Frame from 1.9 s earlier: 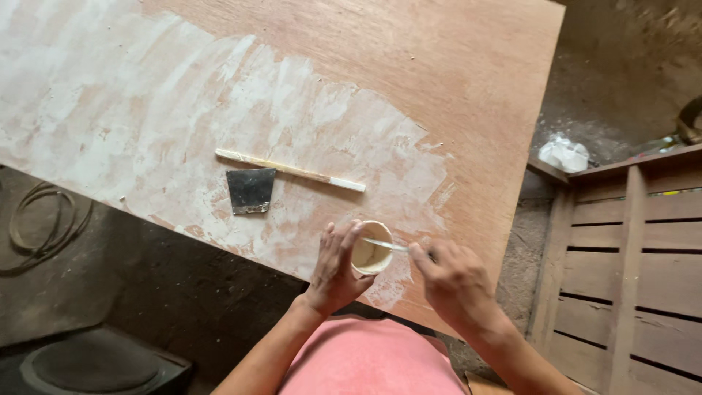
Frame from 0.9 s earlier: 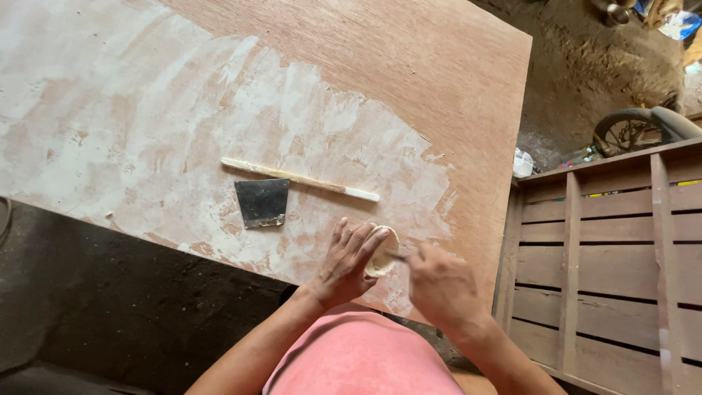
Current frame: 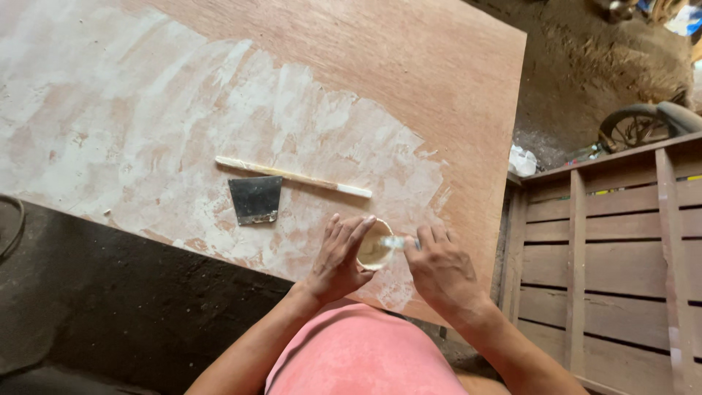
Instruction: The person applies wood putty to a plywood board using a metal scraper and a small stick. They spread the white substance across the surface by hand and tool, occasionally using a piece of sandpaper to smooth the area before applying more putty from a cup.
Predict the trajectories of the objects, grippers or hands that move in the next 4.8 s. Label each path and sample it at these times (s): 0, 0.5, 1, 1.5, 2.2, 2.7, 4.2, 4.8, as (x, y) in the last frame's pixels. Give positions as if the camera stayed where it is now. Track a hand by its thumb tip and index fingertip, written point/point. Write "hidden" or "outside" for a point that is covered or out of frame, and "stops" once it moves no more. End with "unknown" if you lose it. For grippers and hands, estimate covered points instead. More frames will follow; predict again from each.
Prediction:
dark metal scraper: (256, 200) (256, 200) (256, 200) (256, 200) (243, 190) (247, 204) (369, 187) (377, 185)
narrow putty-coated knife: (399, 242) (394, 260) (409, 253) (385, 237) (387, 229) (376, 227) (387, 234) (388, 247)
cup of wood putty: (373, 244) (381, 244) (390, 245) (361, 226) (361, 226) (361, 226) (371, 231) (377, 230)
left hand: (376, 267)/(371, 218) (379, 272)/(385, 220) (387, 271)/(391, 221) (335, 240)/(307, 206) (250, 213)/(240, 209) (241, 229)/(242, 214) (351, 186)/(354, 186) (358, 181)/(358, 182)
right hand: (413, 255)/(410, 246) (412, 264)/(408, 262) (422, 258)/(420, 257) (412, 248)/(403, 239) (413, 240)/(406, 234) (398, 232)/(388, 229) (407, 243)/(402, 240) (403, 251)/(400, 246)

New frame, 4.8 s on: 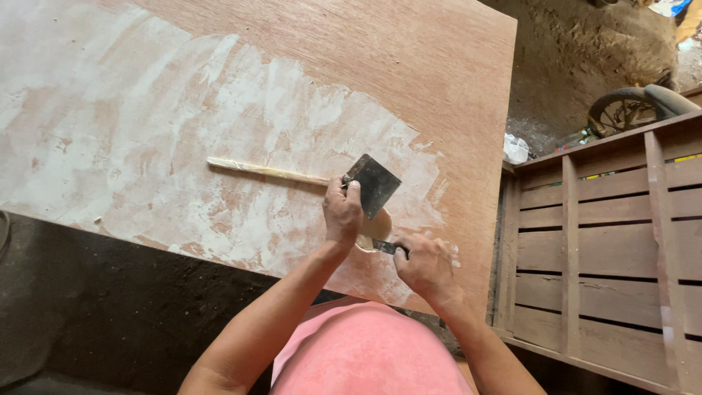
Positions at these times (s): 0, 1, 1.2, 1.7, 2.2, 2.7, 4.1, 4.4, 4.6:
dark metal scraper: (372, 184) (354, 208) (351, 207) (333, 197) (367, 184) (396, 187) (350, 202) (348, 201) (335, 196)
narrow putty-coated knife: (385, 247) (378, 226) (376, 227) (384, 238) (386, 235) (395, 246) (383, 227) (389, 227) (389, 230)
cup of wood putty: (373, 230) (361, 236) (361, 236) (361, 236) (371, 233) (392, 235) (366, 230) stops
left hand: (353, 180)/(353, 182) (335, 212)/(337, 205) (331, 211)/(334, 203) (315, 205)/(318, 197) (348, 184)/(353, 179) (375, 188)/(376, 185) (329, 210)/(333, 200) (328, 209)/(332, 199) (317, 203)/(321, 194)
right hand: (400, 250)/(396, 245) (400, 246)/(394, 231) (390, 253)/(388, 233) (405, 257)/(398, 244) (402, 245)/(401, 243) (412, 254)/(411, 252) (392, 250)/(391, 229) stops

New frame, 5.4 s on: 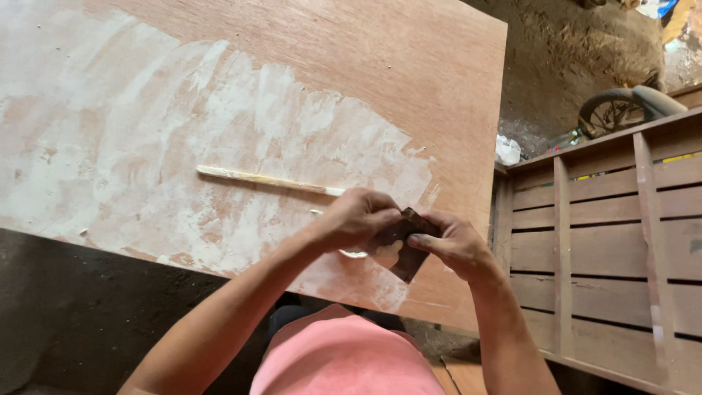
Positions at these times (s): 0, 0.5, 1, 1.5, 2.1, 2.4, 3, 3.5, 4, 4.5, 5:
dark metal scraper: (403, 246) (471, 155) (421, 173) (401, 181) (425, 236) (471, 226) (475, 143) (477, 137) (474, 136) (466, 213) (444, 243)
left hand: (393, 213)/(394, 218) (322, 167)/(280, 116) (320, 165)/(277, 115) (322, 163)/(281, 116) (321, 166)/(281, 121) (312, 144)/(283, 126) (444, 311)/(437, 308) (469, 311)/(460, 310) (474, 309)/(467, 305) (465, 326)/(457, 325) (466, 321)/(463, 312)
right hand: (414, 238)/(406, 220) (473, 153)/(467, 149) (430, 176)/(421, 164) (417, 174)/(409, 173) (438, 230)/(428, 224) (476, 224)/(470, 217) (476, 151)/(469, 142) (491, 143)/(485, 143) (483, 142)/(475, 144) (472, 232)/(461, 239) (451, 245)/(441, 249)

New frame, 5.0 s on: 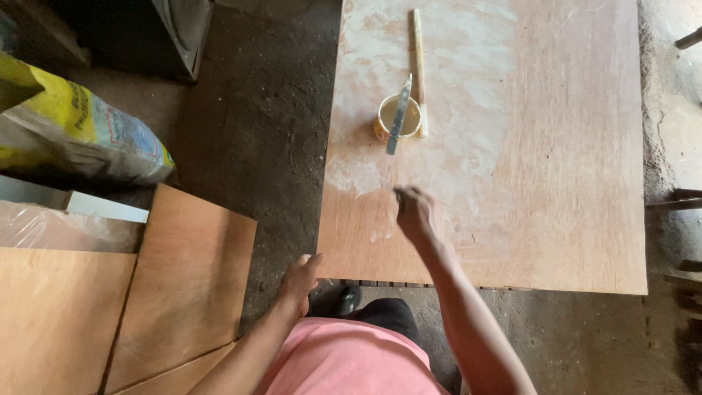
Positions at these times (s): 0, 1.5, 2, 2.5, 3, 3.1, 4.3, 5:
dark metal scraper: (401, 197) (361, 172) (351, 225) (369, 214) (344, 253) (360, 255) (345, 179) (341, 220)
left hand: (319, 257)/(324, 262) (307, 248)/(316, 247) (301, 238)/(315, 248) (290, 228)/(313, 240) (277, 222)/(323, 238) (281, 223)/(325, 237) (297, 229)/(319, 235) (274, 228)/(311, 231)
right hand: (401, 203)/(394, 198) (371, 176)/(354, 171) (358, 240)/(341, 236) (379, 213)/(357, 214) (351, 266)/(333, 256) (365, 269)/(346, 263) (361, 193)/(339, 194) (350, 229)/(331, 221)

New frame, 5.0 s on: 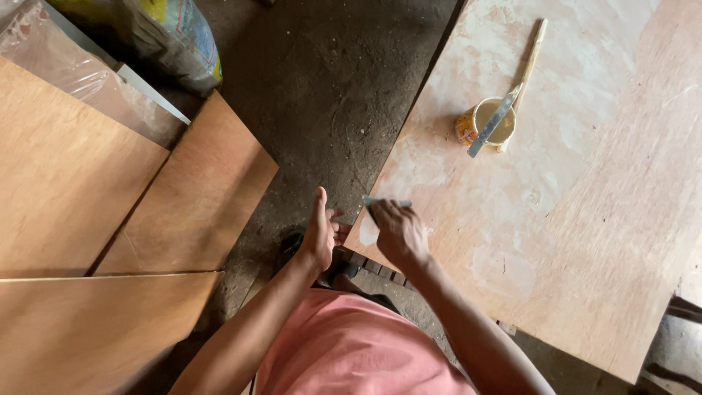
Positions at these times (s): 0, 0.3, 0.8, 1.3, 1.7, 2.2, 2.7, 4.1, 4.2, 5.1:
dark metal scraper: (382, 207) (381, 248) (377, 234) (374, 235) (448, 266) (437, 270) (406, 268) (385, 260) (387, 267) (417, 274)
left hand: (317, 193)/(343, 210) (318, 193)/(345, 211) (333, 190)/(348, 206) (338, 195)/(354, 211) (351, 202)/(350, 208) (355, 201)/(359, 205) (351, 198)/(364, 204) (342, 192)/(361, 233) (341, 194)/(366, 232) (345, 202)/(362, 212)
right hand: (387, 219)/(371, 205) (381, 266)/(370, 249) (377, 257)/(360, 246) (381, 252)/(362, 241) (451, 271)/(430, 254) (440, 275)/(422, 260) (407, 283)/(392, 262) (384, 278)/(369, 266) (390, 281)/(373, 268) (420, 286)/(411, 267)

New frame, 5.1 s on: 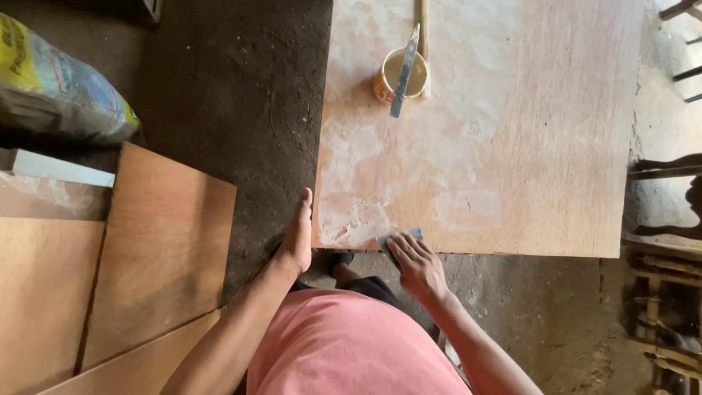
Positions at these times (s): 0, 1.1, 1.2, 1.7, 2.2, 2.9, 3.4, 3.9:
dark metal scraper: (399, 244) (386, 217) (378, 215) (371, 210) (379, 229) (472, 246) (412, 266) (380, 252)
left hand: (303, 194)/(328, 197) (319, 198)/(333, 197) (319, 198)/(335, 198) (316, 197)/(339, 197) (289, 205)/(307, 208) (272, 228)/(271, 227) (315, 206)/(316, 210) (285, 179)/(287, 178)
right hand: (405, 254)/(391, 238) (383, 230)/(390, 220) (386, 227)/(393, 218) (387, 224)/(392, 217) (379, 237)/(377, 223) (480, 252)/(476, 244) (428, 267)/(424, 258) (395, 259)/(390, 254)

